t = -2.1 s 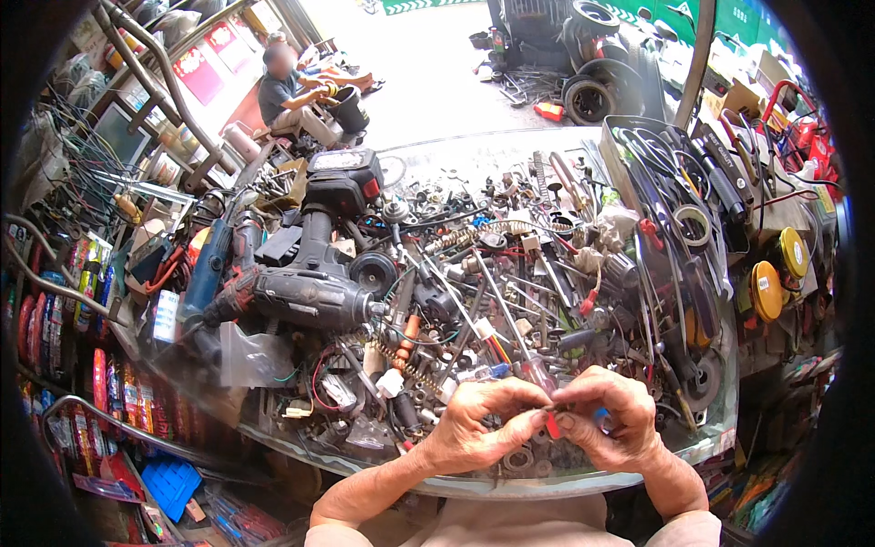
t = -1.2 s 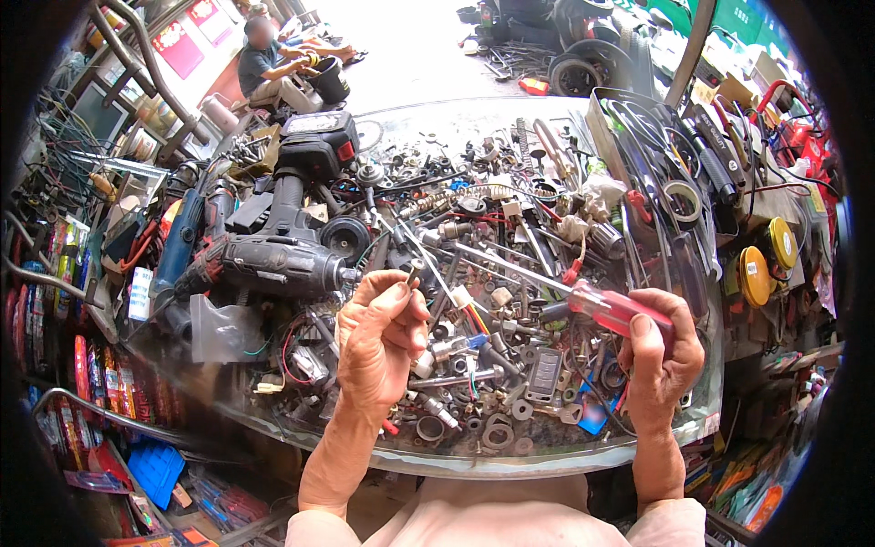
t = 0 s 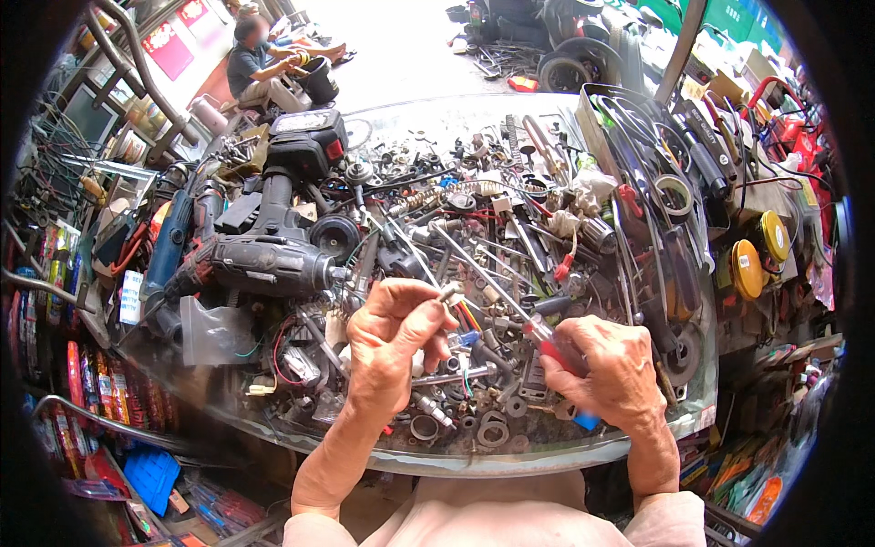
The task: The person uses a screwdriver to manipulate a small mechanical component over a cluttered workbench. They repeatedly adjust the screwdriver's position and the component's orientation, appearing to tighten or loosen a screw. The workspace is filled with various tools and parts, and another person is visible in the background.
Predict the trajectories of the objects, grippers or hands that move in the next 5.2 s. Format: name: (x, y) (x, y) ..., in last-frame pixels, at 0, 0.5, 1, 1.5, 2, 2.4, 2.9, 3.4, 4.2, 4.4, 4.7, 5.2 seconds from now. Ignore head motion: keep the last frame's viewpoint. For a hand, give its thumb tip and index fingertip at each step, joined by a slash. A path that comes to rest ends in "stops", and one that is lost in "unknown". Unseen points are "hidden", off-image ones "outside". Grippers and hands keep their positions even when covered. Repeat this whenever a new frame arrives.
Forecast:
small metal bolt with nut: (447, 293) (529, 367) (525, 367) (525, 363) (522, 365) (527, 376) (526, 372) (529, 371) (522, 360) stops
left hand: (431, 308)/(435, 297) (520, 386)/(522, 367) (510, 378)/(510, 353) (504, 377)/(505, 353) (508, 376)/(506, 354) (509, 384)/(516, 374) (510, 384)/(512, 369) (512, 385)/(512, 369) (501, 368)/(506, 348) (499, 362)/(511, 357) (505, 373)/(502, 329) (500, 358)/(505, 342)
right hand: (553, 361)/(567, 337) (541, 372)/(549, 362) (544, 371)/(552, 358) (547, 365)/(549, 348) (540, 376)/(544, 356) (532, 390)/(543, 355) (540, 380)/(546, 360) (539, 381)/(542, 354) (546, 372)/(542, 348) stops

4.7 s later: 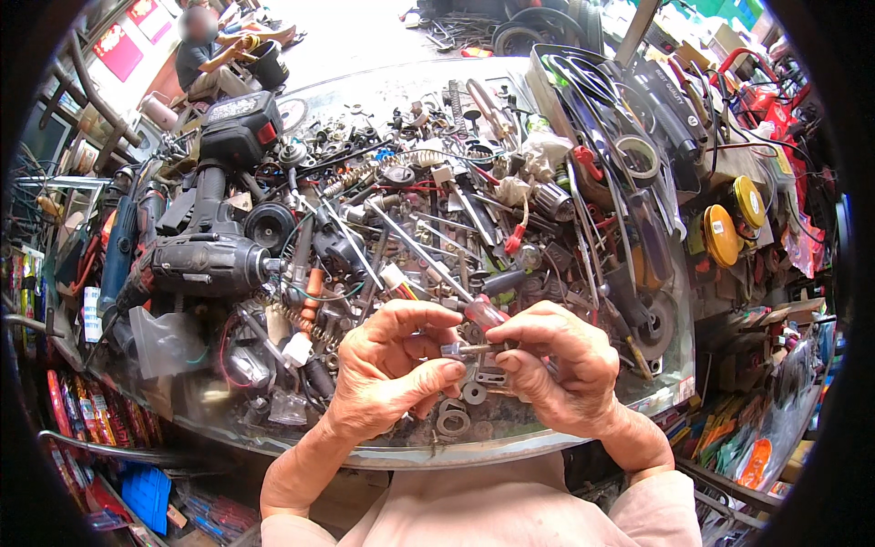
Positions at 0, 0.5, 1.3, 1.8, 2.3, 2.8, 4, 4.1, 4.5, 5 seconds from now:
small metal bolt with nut: (472, 350) (472, 346) (472, 353) (476, 357) (478, 355) (479, 344) (482, 353) (492, 342) (487, 352) (479, 355)
left hand: (455, 362)/(449, 313) (447, 346)/(453, 327) (439, 345)/(451, 324) (444, 357)/(449, 336) (449, 352)/(464, 356) (450, 360)/(460, 323) (460, 365)/(469, 341) (457, 362)/(462, 334) (456, 368)/(455, 332) (453, 371)/(455, 335)
right hand: (498, 363)/(498, 332) (500, 363)/(497, 334) (494, 364)/(494, 336) (496, 366)/(496, 338) (498, 369)/(498, 337) (502, 359)/(499, 326) (500, 364)/(499, 341) (512, 352)/(511, 328) (500, 361)/(506, 342) (490, 368)/(500, 346)

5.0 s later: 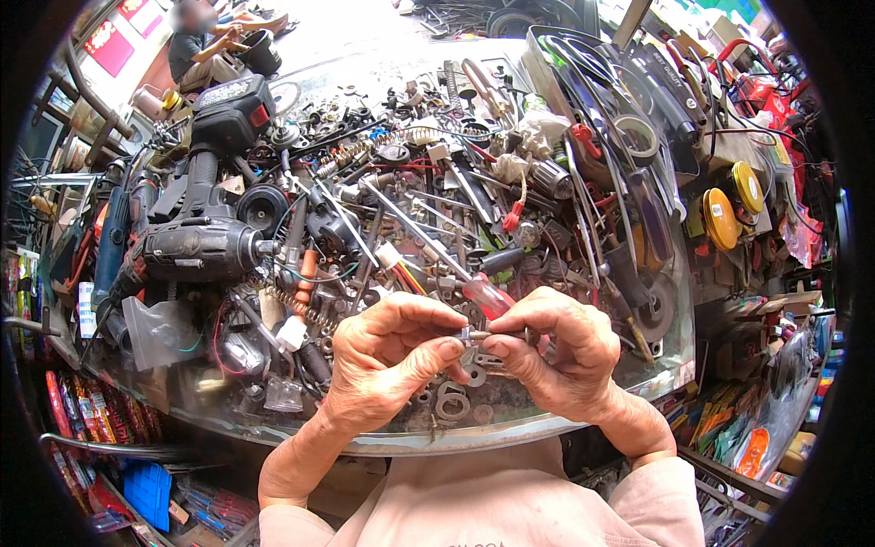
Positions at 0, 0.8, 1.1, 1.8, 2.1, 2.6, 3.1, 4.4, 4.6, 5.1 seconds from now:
left hand: (452, 352)/(453, 315) (454, 356)/(458, 320) (458, 365)/(461, 326) (453, 348)/(462, 324) (454, 347)/(461, 317) (449, 338)/(464, 339) (435, 328)/(451, 333) (454, 357)/(462, 329) (445, 345)/(450, 318) (455, 354)/(458, 326)
right hand: (490, 348)/(500, 325) (486, 351)/(504, 334) (490, 352)/(512, 346) (480, 353)/(506, 352) (481, 353)/(509, 354) (480, 357)/(496, 341) (486, 356)/(497, 331) (480, 361)/(508, 362) (480, 354)/(493, 330) (486, 338)/(497, 327)

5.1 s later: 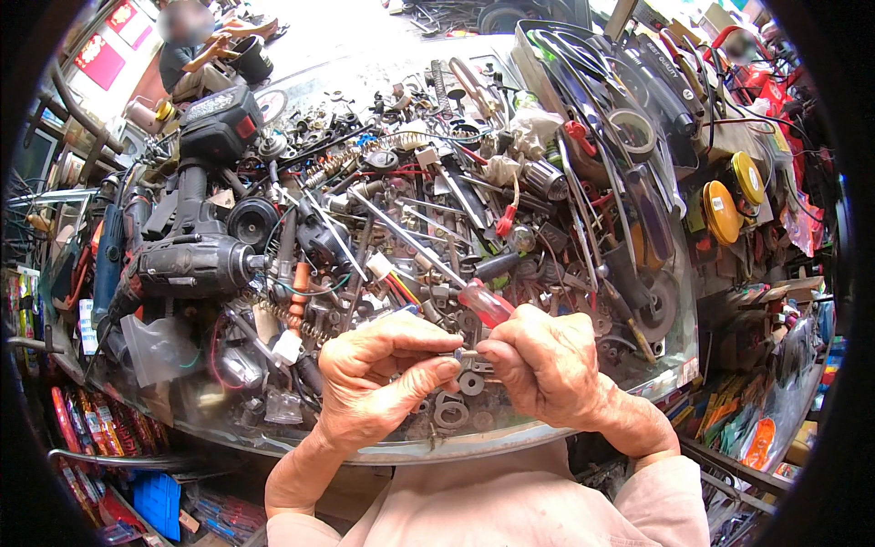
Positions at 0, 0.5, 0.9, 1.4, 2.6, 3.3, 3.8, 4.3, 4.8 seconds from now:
long screwdriver with red handle: (447, 272) (446, 271) (446, 271) (441, 273) (439, 272) (445, 274) (440, 273) (445, 271) (464, 262)
small metal bolt with nut: (470, 354) (466, 352) (465, 349) (464, 342) (468, 344) (477, 349) (477, 347) (377, 293) (334, 259)
left hand: (451, 365)/(453, 336) (448, 364)/(452, 337) (444, 357)/(451, 331) (442, 351)/(447, 328) (444, 347)/(453, 323) (450, 350)/(459, 325) (449, 350)/(457, 325) (334, 287)/(359, 279) (292, 263)/(311, 248)
right hand: (482, 347)/(493, 336) (478, 363)/(482, 335) (474, 365)/(487, 332) (473, 356)/(487, 328) (474, 357)/(490, 336) (482, 363)/(490, 341) (477, 358)/(490, 340) (485, 330)/(510, 301) (510, 310)/(529, 286)

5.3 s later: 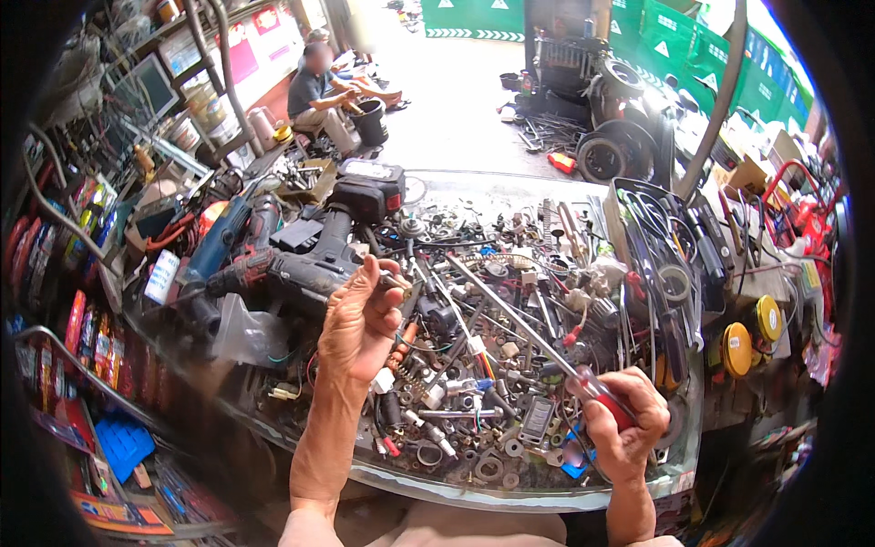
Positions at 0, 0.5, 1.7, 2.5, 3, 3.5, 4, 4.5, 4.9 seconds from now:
long screwdriver with red handle: (554, 356) (519, 383) (543, 368) (534, 378) (534, 379) (535, 379) (535, 379) (534, 384) (534, 387)
small metal bolt with nut: (394, 282) (395, 297) (411, 294) (420, 297) (419, 298) (423, 297) (424, 296) (417, 299) (414, 303)
left hand: (365, 260)/(389, 264) (366, 268)/(395, 275) (388, 275)/(408, 281) (390, 277)/(410, 283) (393, 276)/(412, 285) (394, 286)/(403, 285) (395, 286)/(402, 285) (391, 281)/(410, 287) (380, 276)/(402, 283)
right hand: (588, 408)/(602, 384) (566, 436)/(583, 404) (581, 418)/(607, 391) (573, 427)/(598, 400) (570, 428)/(595, 401) stops

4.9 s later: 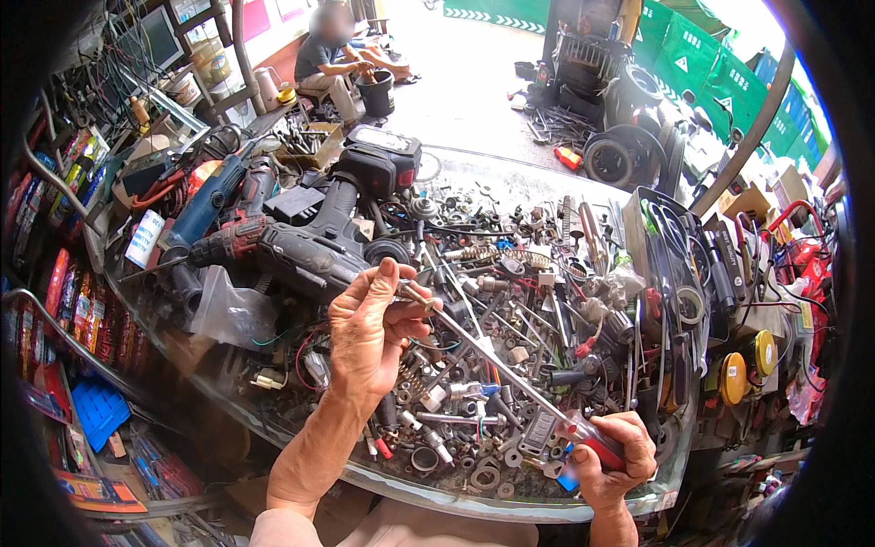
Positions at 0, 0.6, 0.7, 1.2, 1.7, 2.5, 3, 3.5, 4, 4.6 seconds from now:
long screwdriver with red handle: (540, 398) (539, 393) (540, 394) (540, 396) (538, 396) (538, 391) (550, 393) (540, 387) (557, 382) (559, 388)
small metal bolt with nut: (418, 297) (426, 295) (427, 301) (427, 299) (426, 299) (422, 298) (432, 308) (417, 287) (436, 291) (438, 297)
left hand: (383, 263)/(406, 273) (406, 273)/(414, 267) (411, 275)/(417, 266) (409, 276)/(421, 269) (409, 279)/(424, 278) (411, 274)/(411, 269) (418, 280)/(424, 267) (391, 270)/(409, 257) (405, 276)/(420, 270) (411, 279)/(419, 278)
right hand: (570, 449)/(599, 422) (568, 444)/(596, 420) (569, 445)/(597, 421) (567, 444)/(596, 419) (566, 446)/(594, 419) (564, 445)/(607, 415) (616, 431)/(628, 405) (582, 437)/(621, 410) (636, 435)/(626, 414) (638, 430)/(643, 409)

